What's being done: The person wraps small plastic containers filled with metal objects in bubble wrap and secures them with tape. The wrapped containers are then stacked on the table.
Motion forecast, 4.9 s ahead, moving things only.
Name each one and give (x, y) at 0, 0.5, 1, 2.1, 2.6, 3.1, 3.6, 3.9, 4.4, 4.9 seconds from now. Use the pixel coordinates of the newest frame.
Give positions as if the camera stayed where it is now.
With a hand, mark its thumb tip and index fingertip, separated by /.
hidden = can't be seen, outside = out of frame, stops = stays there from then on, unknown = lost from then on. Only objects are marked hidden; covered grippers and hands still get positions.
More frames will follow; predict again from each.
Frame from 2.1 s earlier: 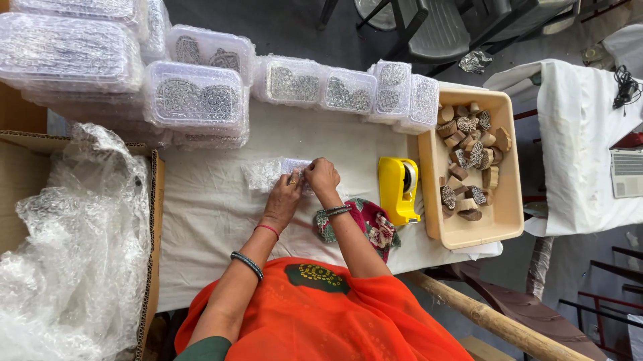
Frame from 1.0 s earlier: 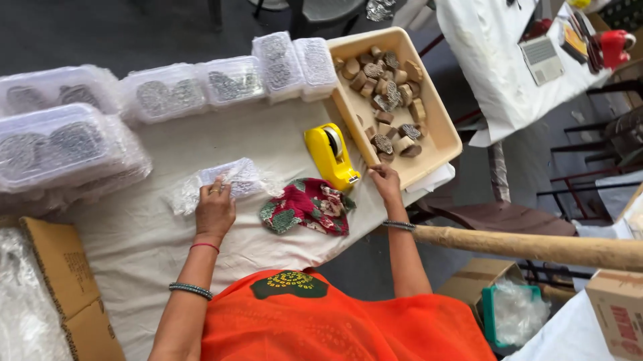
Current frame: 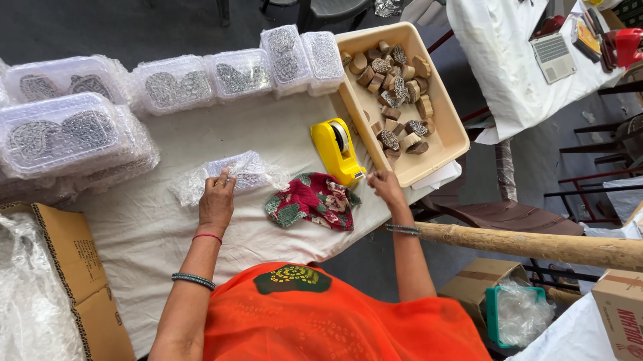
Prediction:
left hand: (232, 187)/(235, 176) (233, 188)/(237, 177) (230, 194)/(236, 181) (228, 193)/(225, 177) (225, 186)/(227, 182) (223, 180)/(225, 174) (230, 182)/(227, 173) (232, 183)/(218, 171) (215, 180)/(214, 169) (253, 198)/(249, 171)
right hand: (368, 175)/(369, 181) (368, 181)/(372, 184) (300, 182)/(302, 184) (240, 176)/(251, 171) (244, 177)/(249, 178) (241, 181)/(252, 181) (244, 190)/(265, 189) (237, 181)/(231, 172) (280, 178)/(279, 171) (287, 174)/(290, 170)

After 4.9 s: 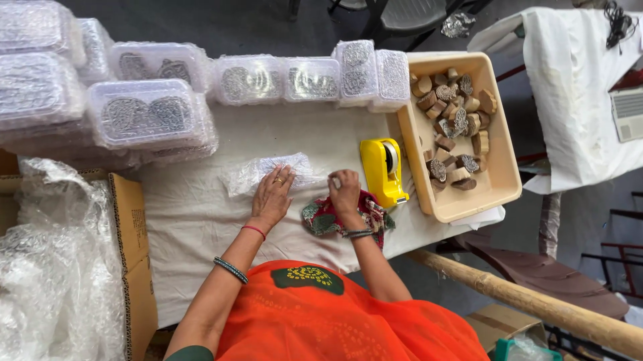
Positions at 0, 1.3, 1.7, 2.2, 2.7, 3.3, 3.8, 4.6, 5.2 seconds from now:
left hand: (292, 197)/(294, 171) (290, 197)/(297, 175) (289, 198)/(297, 175) (288, 199)/(296, 175) (291, 201)/(295, 169) (280, 194)/(291, 169) (276, 192)/(289, 171) stops
right hand: (328, 180)/(331, 177) (312, 175)/(317, 169) (316, 166)/(315, 160) (318, 171)/(312, 165) (298, 171)/(300, 170) (304, 179)/(303, 167) (300, 171)/(304, 156) (295, 159)/(296, 157) (313, 169)/(316, 157)

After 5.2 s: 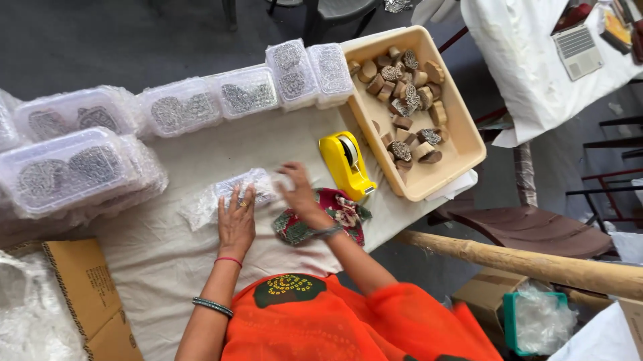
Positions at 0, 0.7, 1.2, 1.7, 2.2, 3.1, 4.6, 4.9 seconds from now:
right hand: (279, 183)/(279, 170) (368, 175)/(367, 175) (378, 186)/(379, 190) (378, 190)/(377, 194) (340, 201)/(341, 202) (268, 187)/(273, 188) (285, 168)/(297, 159) (280, 197)/(277, 187)

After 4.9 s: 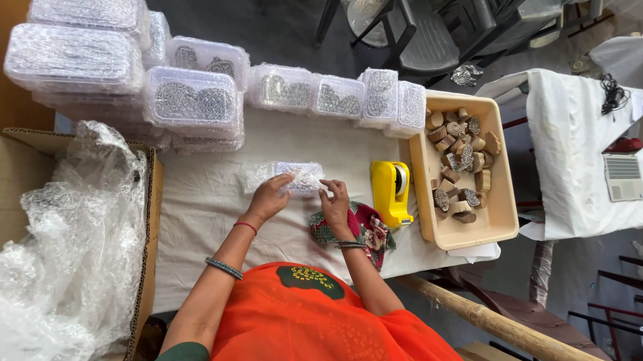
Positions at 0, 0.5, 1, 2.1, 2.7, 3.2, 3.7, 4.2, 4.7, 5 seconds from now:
small plastic container in bubble wrap: (297, 178) (297, 176) (289, 179) (287, 177) (284, 178) (284, 179) (283, 178) (291, 178) stops
left hand: (290, 192)/(294, 177) (265, 202)/(260, 201) (254, 183)/(256, 182) (260, 180)/(251, 169) (241, 178)/(246, 168) (255, 179)/(251, 172) (257, 174)/(258, 170) (270, 168)/(268, 163) (275, 175)/(275, 170) (287, 193)/(285, 166)
right hand: (319, 189)/(320, 179) (294, 183)/(291, 176) (269, 183)/(266, 177) (265, 181)/(264, 162) (260, 193)/(261, 171) (263, 188)/(261, 174) (280, 183)/(288, 161) (290, 194)/(306, 164) (290, 193)/(306, 162) (294, 191)/(296, 162)

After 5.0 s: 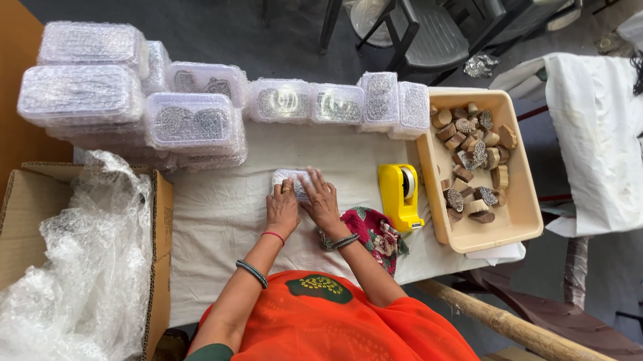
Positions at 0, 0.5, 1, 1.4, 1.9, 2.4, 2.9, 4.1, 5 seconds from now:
left hand: (294, 205)/(291, 179) (278, 185)/(279, 167) (287, 190)/(285, 173) (284, 192)/(290, 175) (288, 192)/(291, 171) (287, 192)/(290, 169) (286, 191)/(289, 169) (291, 196)/(293, 174) (290, 201)/(292, 177)
right hand: (300, 203)/(300, 174) (300, 201)/(294, 181) (291, 189)/(291, 171) (295, 190)/(293, 176) (418, 206)/(420, 202) (412, 204)/(411, 205) (422, 202)/(421, 202) (374, 211)/(376, 218) (300, 180)/(306, 178)

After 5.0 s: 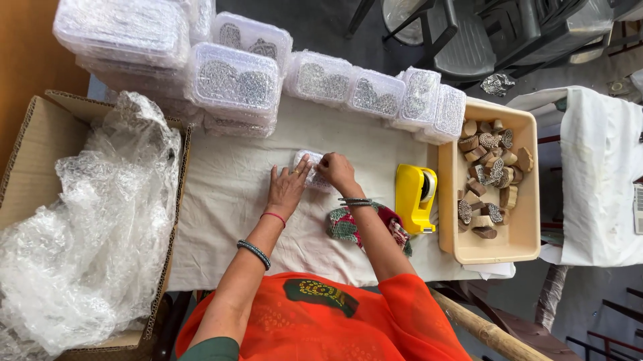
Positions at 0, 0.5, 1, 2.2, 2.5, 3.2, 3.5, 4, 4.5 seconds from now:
left hand: (303, 186)/(310, 162) (303, 182)/(312, 164) (296, 174)/(302, 159) (303, 177)/(305, 159) (307, 179)/(309, 160) (308, 178)/(307, 162) (307, 179)/(308, 162) (303, 182)/(312, 166) (303, 173)/(308, 169)
right hand: (316, 167)/(322, 165) (325, 170)/(346, 160) (432, 222)/(432, 221) (420, 233)/(419, 238) (419, 243)/(420, 249) (313, 172)/(317, 172) (311, 174)/(318, 172) (323, 176)/(319, 169) (320, 191)/(317, 168)

